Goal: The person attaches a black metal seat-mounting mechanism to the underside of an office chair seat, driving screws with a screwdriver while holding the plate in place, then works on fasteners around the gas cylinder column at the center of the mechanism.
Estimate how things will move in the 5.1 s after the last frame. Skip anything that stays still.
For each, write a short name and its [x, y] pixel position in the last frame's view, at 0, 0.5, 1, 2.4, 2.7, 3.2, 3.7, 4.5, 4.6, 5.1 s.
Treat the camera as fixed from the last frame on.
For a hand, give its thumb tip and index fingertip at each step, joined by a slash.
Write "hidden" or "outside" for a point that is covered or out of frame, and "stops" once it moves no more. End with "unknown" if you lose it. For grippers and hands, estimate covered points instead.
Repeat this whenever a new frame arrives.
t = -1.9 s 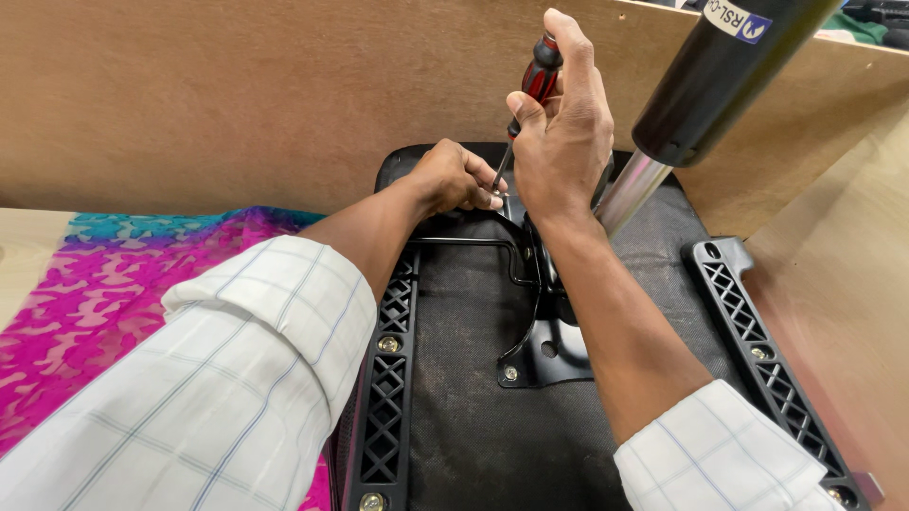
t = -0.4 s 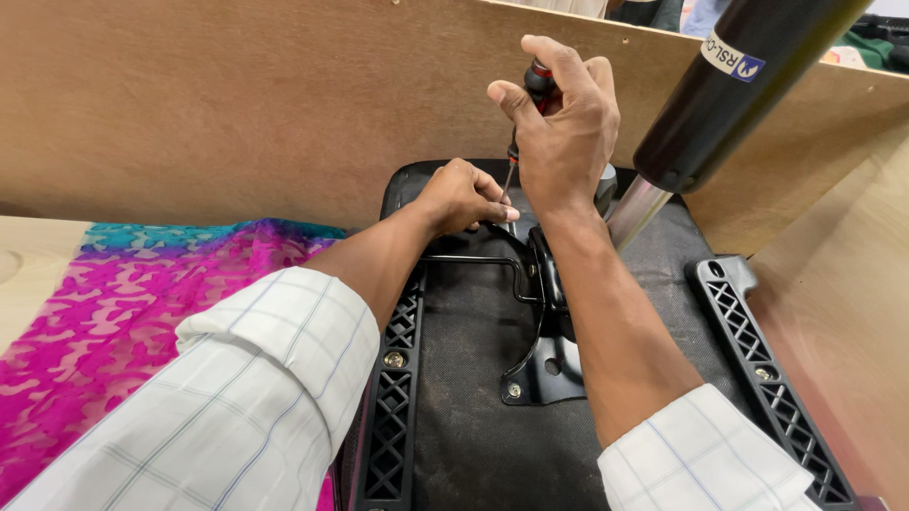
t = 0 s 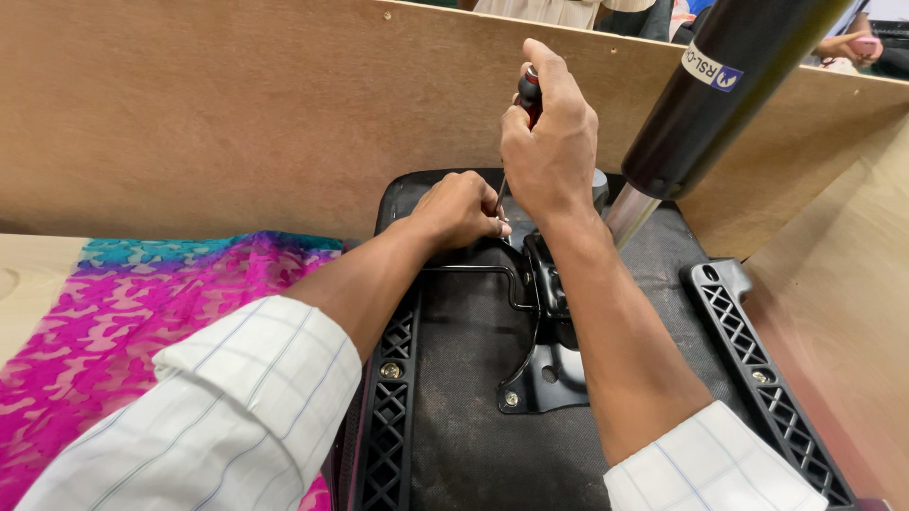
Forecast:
red and black screwdriver: [521, 119] [519, 128] [508, 141] [508, 134] [508, 136] [515, 142] [503, 137] stops
left hand: [508, 234]/[493, 224] [529, 246]/[486, 229] [519, 239]/[485, 253] [521, 240]/[490, 261] stops
right hand: [515, 104]/[528, 40] [508, 85]/[526, 45] [465, 110]/[504, 61] [482, 98]/[512, 57] [519, 77]/[526, 29] [494, 73]/[521, 52] [465, 96]/[502, 45] [505, 88]/[509, 26] [484, 97]/[492, 39] [497, 93]/[505, 36]

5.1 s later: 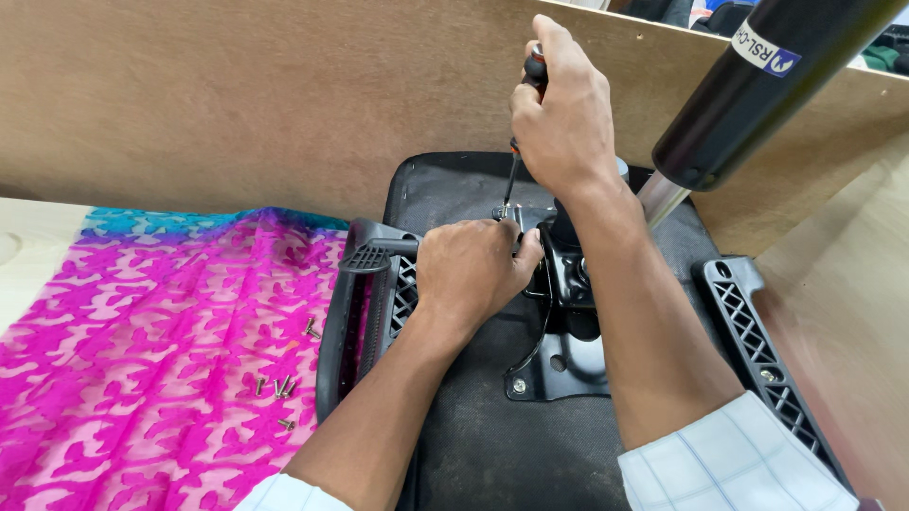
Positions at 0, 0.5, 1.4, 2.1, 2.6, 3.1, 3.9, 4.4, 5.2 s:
right hand: [524, 79]/[538, 19] [519, 70]/[527, 23] [501, 84]/[532, 33] [492, 80]/[525, 46] [494, 90]/[530, 41] [479, 102]/[517, 57] [517, 63]/[520, 26] [499, 73]/[522, 38] [518, 79]/[537, 29]

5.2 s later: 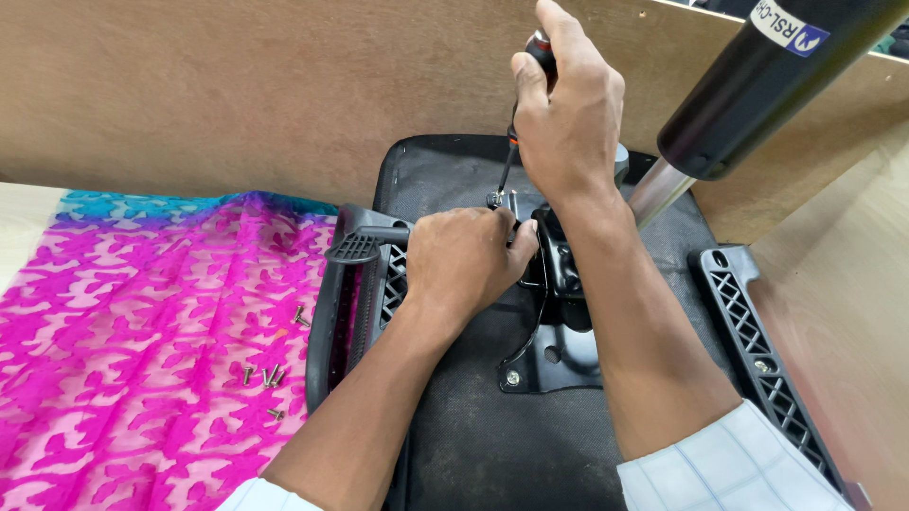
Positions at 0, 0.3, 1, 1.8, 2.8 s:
right hand: [520, 57]/[540, 2] [499, 53]/[524, 14] [522, 55]/[542, 18] [511, 72]/[537, 32] [547, 83]/[554, 18]

